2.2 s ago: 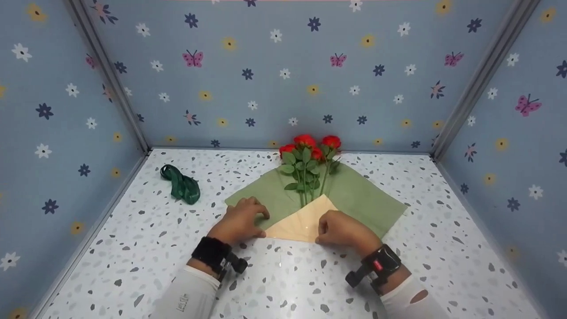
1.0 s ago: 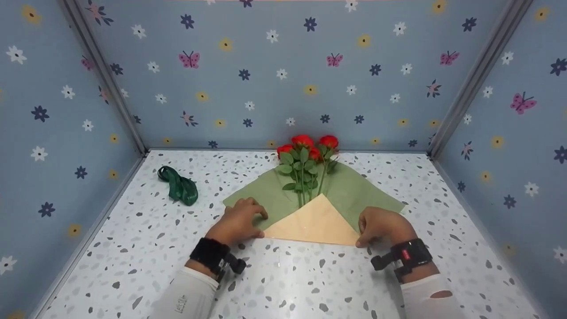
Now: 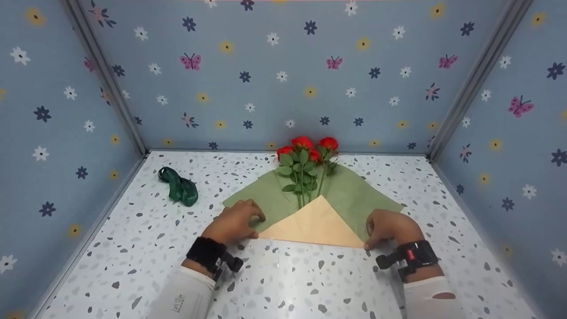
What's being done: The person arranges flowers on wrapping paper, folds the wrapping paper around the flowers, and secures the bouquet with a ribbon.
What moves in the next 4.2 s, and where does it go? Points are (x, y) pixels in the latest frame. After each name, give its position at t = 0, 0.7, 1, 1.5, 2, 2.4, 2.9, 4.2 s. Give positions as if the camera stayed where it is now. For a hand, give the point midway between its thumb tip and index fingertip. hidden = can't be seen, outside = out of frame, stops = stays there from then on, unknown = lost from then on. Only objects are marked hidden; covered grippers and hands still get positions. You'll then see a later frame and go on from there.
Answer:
green and tan wrapping paper: (314, 206) (315, 206) (315, 206) (316, 206) (320, 204) (328, 202) stops
left hand: (256, 225) (241, 211) (234, 200) (237, 186) (265, 186) (290, 205) (303, 226) (293, 229)
right hand: (363, 240) (360, 232) (355, 224) (317, 229) (310, 228) (311, 228) (317, 224) (301, 233)

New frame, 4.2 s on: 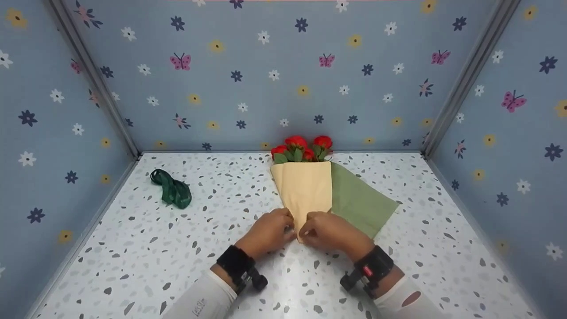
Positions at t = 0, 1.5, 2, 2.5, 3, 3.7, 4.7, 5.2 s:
left hand: (287, 229) (282, 209) (274, 189) (269, 179) (273, 185) (286, 216) (298, 222) (300, 225)
right hand: (296, 233) (295, 238) (295, 239) (296, 240) (296, 240) (297, 241) (354, 199) (378, 203)

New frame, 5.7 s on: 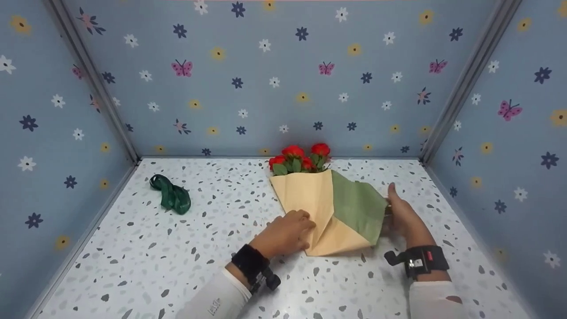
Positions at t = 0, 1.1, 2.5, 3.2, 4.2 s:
green and tan wrapping paper: (322, 208) (318, 202) (294, 196) stops
left hand: (304, 232) (306, 232) (261, 187) (294, 223) (298, 224)

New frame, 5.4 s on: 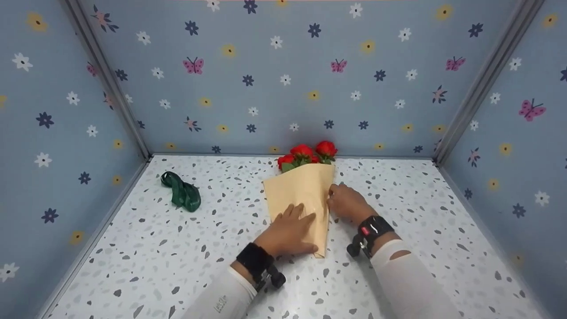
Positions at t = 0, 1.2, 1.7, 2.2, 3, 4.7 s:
green and tan wrapping paper: (303, 198) (302, 199) (302, 200) (303, 199) (304, 200) (321, 198)
bunch of red roses: (307, 155) (307, 155) (307, 155) (307, 155) (307, 155) (322, 155)
right hand: (322, 193) (320, 183) (318, 205) (317, 222) stops

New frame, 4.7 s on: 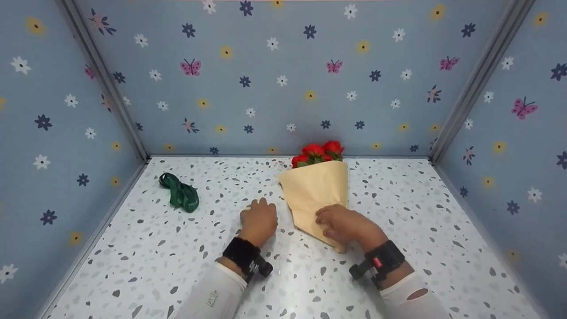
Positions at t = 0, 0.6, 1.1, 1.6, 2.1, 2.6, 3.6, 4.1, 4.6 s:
green and tan wrapping paper: (318, 197) (376, 192) (404, 194) stops
bunch of red roses: (318, 154) (374, 153) (402, 155) stops
dark green ribbon: (181, 192) (181, 192) (181, 192) (181, 192) (178, 196) (244, 209) (287, 216) (287, 224) (284, 223)
left hand: (266, 211) (267, 210) (267, 210) (208, 187) (219, 190) (291, 196) (234, 179) (213, 187) (237, 211)
right hand: (316, 223) (372, 212) (392, 203) (381, 196) (363, 199) (323, 204) (354, 189) (364, 192) (309, 223)

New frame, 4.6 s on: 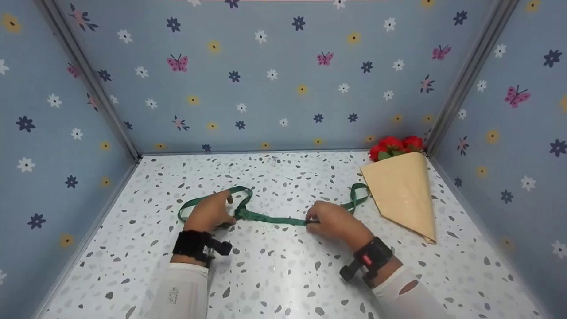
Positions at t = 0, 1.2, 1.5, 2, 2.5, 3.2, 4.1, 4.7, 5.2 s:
dark green ribbon: (276, 220) (274, 212) (272, 218) (266, 218) stops
left hand: (230, 208) (200, 206) (202, 201) (179, 197) (211, 203) (205, 207) (226, 210) stops
right hand: (303, 219) (339, 209) (337, 208) (333, 210) (332, 208) (336, 204) (421, 198) (409, 206) (408, 200)

